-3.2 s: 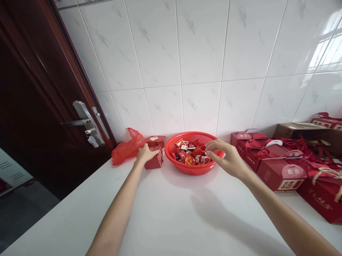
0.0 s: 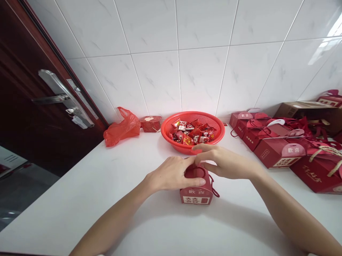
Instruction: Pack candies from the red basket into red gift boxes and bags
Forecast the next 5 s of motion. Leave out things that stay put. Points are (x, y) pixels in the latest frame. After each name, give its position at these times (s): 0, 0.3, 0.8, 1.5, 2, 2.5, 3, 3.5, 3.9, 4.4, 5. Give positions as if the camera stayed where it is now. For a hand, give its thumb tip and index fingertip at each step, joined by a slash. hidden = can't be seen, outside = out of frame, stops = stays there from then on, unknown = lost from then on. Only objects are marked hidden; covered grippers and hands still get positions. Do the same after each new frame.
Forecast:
red gift box with double-happiness label and cord handles: (196, 187) (194, 187) (192, 186) (197, 186) (195, 178) (193, 174) stops
red snack packet with gold circle: hidden hidden hidden hidden hidden hidden hidden (199, 118) (206, 113) (210, 115) (210, 115)
left hand: (203, 180)/(196, 174) (198, 168)/(184, 170) (176, 169)/(184, 167) (178, 175)/(186, 159) (179, 162)/(184, 149) (182, 149)/(181, 149) (189, 138)/(187, 135) (191, 117)/(193, 120) (195, 140)/(195, 138) (195, 132)/(199, 134) (201, 128)/(195, 134)
right hand: (201, 165)/(198, 171) (199, 170)/(191, 172) (198, 165)/(211, 169) (217, 180)/(201, 157) (209, 169)/(201, 152) (213, 158)/(206, 149) (196, 126)/(195, 125) (198, 121)/(198, 121) (205, 117)/(206, 116) stops

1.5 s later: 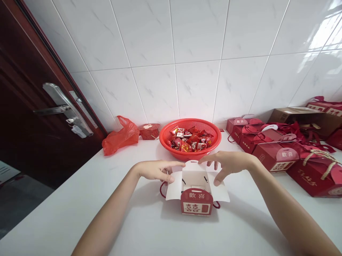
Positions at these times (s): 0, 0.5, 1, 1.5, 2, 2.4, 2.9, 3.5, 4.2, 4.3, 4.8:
red gift box with double-happiness label and cord handles: (196, 193) (193, 186) (192, 182) stops
red snack packet with gold circle: hidden hidden hidden hidden (196, 124) (202, 120) (207, 121) (207, 121) (204, 125) stops
left hand: (176, 183)/(185, 166) (177, 169)/(183, 156) (180, 156)/(179, 156) (187, 145)/(185, 142) (189, 125)/(191, 127) (193, 147)/(193, 145) (193, 139)/(197, 141) (199, 135)/(193, 141) (190, 126)/(186, 134) (189, 129)/(185, 135) (189, 151)/(188, 150)
right hand: (215, 186)/(199, 164) (207, 175)/(199, 159) (210, 165)/(203, 155) (194, 133)/(192, 132) (195, 128)/(195, 128) (201, 124)/(203, 123) (203, 123)/(205, 123) (203, 123)/(204, 124) (201, 124)/(200, 124) stops

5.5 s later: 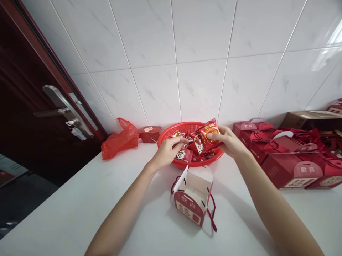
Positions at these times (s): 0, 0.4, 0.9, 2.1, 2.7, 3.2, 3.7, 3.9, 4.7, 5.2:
red gift box with double-happiness label and cord handles: (192, 197) (193, 201) (191, 203) (189, 202) (190, 204) (188, 207) (180, 203) (175, 203) (175, 202) (191, 192)
red snack packet with gold circle: (208, 135) (210, 151) (193, 175) (185, 203) (185, 203) (185, 203) hidden hidden hidden hidden
small red candy packet with white emblem: (184, 154) (190, 202) (190, 202) hidden hidden hidden hidden hidden hidden hidden
left hand: (185, 143)/(190, 143) (191, 189)/(190, 188) (182, 220)/(183, 184) (180, 219)/(186, 183) (183, 230)/(191, 192) (186, 227)/(182, 203) (178, 209)/(163, 193) (172, 204)/(159, 190) (172, 204)/(167, 190) (189, 191)/(183, 183)
right hand: (206, 136)/(204, 132) (206, 156)/(201, 147) (194, 185)/(193, 182) (192, 182)/(191, 187) (205, 196)/(206, 185) (198, 199)/(208, 189) (192, 197)/(194, 185) (191, 198)/(192, 188) (191, 201)/(199, 198) (190, 177)/(199, 178)

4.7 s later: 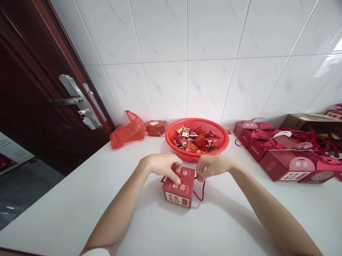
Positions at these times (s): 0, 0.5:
red gift box with double-happiness label and cord handles: (180, 187) (195, 179)
left hand: (180, 185)/(175, 174) (195, 176)/(189, 169)
right hand: (197, 184)/(203, 182) (199, 161)/(205, 164)

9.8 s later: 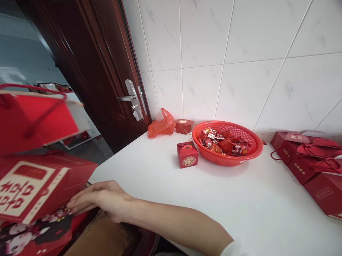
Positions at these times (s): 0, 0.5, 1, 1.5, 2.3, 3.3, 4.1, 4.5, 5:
small red gift box with gold emblem: (188, 154) (188, 154) (188, 154) (200, 163) (217, 172) (222, 184) (223, 194) (218, 199) (226, 182)
tall red double-happiness gift bag: hidden (146, 160) (136, 161) stops
right hand: (64, 202)/(72, 206) (157, 167)/(158, 160) (184, 177)/(184, 175) (207, 166)/(204, 161) (218, 175)/(222, 172) (251, 201)/(236, 173) (245, 222)/(239, 191) (241, 223)/(234, 192) (244, 205)/(249, 189)

